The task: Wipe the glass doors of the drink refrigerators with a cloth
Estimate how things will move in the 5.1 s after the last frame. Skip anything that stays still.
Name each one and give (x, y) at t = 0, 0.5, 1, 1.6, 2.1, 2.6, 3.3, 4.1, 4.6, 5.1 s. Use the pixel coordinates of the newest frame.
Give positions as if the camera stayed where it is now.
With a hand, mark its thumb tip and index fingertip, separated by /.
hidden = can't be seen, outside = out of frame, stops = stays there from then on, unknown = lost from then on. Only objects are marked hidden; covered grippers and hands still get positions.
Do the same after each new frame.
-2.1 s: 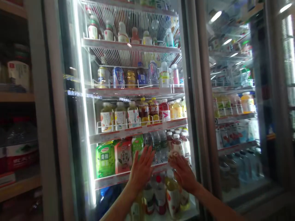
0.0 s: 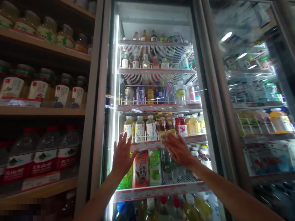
small beige cloth: (165, 136) (164, 128) (163, 120) (157, 119) (137, 113) (116, 106) (152, 109) (168, 115) (157, 114) (117, 102)
left hand: (136, 147)/(131, 135) (137, 136)/(132, 125) (132, 132)/(127, 122) (164, 129)/(161, 117) unknown

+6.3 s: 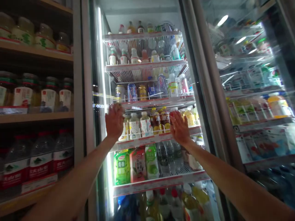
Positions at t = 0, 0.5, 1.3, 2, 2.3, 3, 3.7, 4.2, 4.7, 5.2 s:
small beige cloth: hidden (165, 123) (213, 163) (178, 168) (167, 150) (128, 156) (120, 146) (122, 152) (114, 131) (155, 147)
right hand: (171, 126)/(169, 117) (175, 125)/(173, 115) (216, 136)/(216, 124) (189, 146)/(185, 136) (179, 149)/(173, 139) (161, 163)/(152, 153) (153, 165)/(145, 155) (156, 161)/(149, 151) (158, 156)/(151, 147) (167, 150)/(162, 139)

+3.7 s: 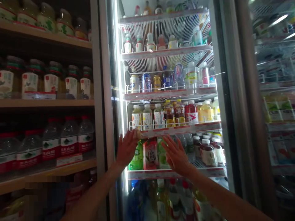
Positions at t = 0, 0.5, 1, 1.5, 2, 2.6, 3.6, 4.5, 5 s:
small beige cloth: (136, 135) (138, 140) (131, 120) (170, 139) (153, 137) (168, 146) (178, 149) (176, 152) (184, 137)
left hand: (133, 144)/(137, 139) (135, 145)/(141, 140) (134, 135)/(138, 128) (164, 142)/(171, 140) (149, 143)/(146, 133) (151, 158)/(146, 143) (152, 160)/(147, 147) stops
right hand: (168, 156)/(161, 145) (172, 152)/(165, 142) (173, 148)/(167, 138) (183, 142)/(180, 131) (162, 146)/(155, 139) (177, 156)/(170, 148) (180, 161)/(176, 150) (186, 161)/(183, 149) (190, 146)/(186, 134)

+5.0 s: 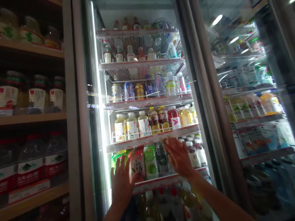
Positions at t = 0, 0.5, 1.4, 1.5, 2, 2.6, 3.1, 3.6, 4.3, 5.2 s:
small beige cloth: (166, 142) (195, 119) (185, 96) (164, 100) (150, 96) (130, 86) (84, 111) (108, 124) (137, 111) (165, 101)
left hand: (134, 169)/(129, 156) (134, 153)/(125, 141) (119, 133)/(109, 123) (118, 130)/(108, 120) (115, 122)/(104, 110) (104, 128)/(93, 117) (81, 133)/(64, 120) (100, 131)/(87, 117) (123, 126)/(111, 113) (132, 121)/(121, 111)
right hand: (172, 150)/(168, 139) (183, 130)/(186, 118) (177, 107)/(179, 96) (167, 111)/(164, 99) (157, 103)/(153, 91) (125, 102)/(120, 88) (99, 123)/(82, 115) (121, 121)/(102, 116) (147, 115)/(136, 107) (166, 117)/(159, 107)

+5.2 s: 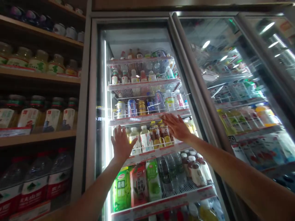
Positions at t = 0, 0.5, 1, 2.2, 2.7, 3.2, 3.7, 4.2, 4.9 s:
small beige cloth: (165, 118) (170, 120) (191, 133) (177, 139) (187, 115) (178, 139) (160, 139) (145, 120) (110, 142)
left hand: (136, 138)/(125, 128) (146, 140)/(137, 128) (147, 148)/(141, 134) (148, 152)/(143, 139) (151, 159)/(146, 145) (154, 167)/(149, 153) (143, 163)/(137, 149) (122, 159)/(116, 147) (103, 167)/(94, 155)
right hand: (167, 132)/(160, 124) (175, 130)/(169, 121) (193, 138)/(187, 128) (184, 140)/(176, 133) (189, 132)/(183, 124) (186, 147)/(180, 136) (164, 147)/(155, 138) (146, 138)/(141, 126) (119, 159)/(106, 150)

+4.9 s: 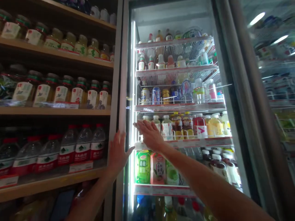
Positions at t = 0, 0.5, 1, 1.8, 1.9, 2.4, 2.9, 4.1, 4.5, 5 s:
small beige cloth: (139, 125) (174, 145) (202, 123) (236, 158) (233, 138) (187, 156) (160, 168) (190, 147) (211, 153) (244, 166)
left hand: (132, 145)/(125, 133) (159, 149)/(154, 136) (172, 151)/(167, 138) (198, 173)/(195, 157) (193, 166)/(188, 151) (175, 175)/(172, 157) (145, 177)/(145, 162) (175, 183)/(173, 162) (191, 189)/(192, 170) (203, 200)/(204, 180)
right hand: (146, 142)/(135, 131) (181, 144)/(171, 135) (203, 138)/(196, 128) (241, 175)/(236, 161) (234, 161)/(233, 148) (193, 164)/(186, 151) (167, 174)/(156, 162) (198, 171)/(188, 159) (220, 173)/(210, 159) (249, 192)/(246, 176)

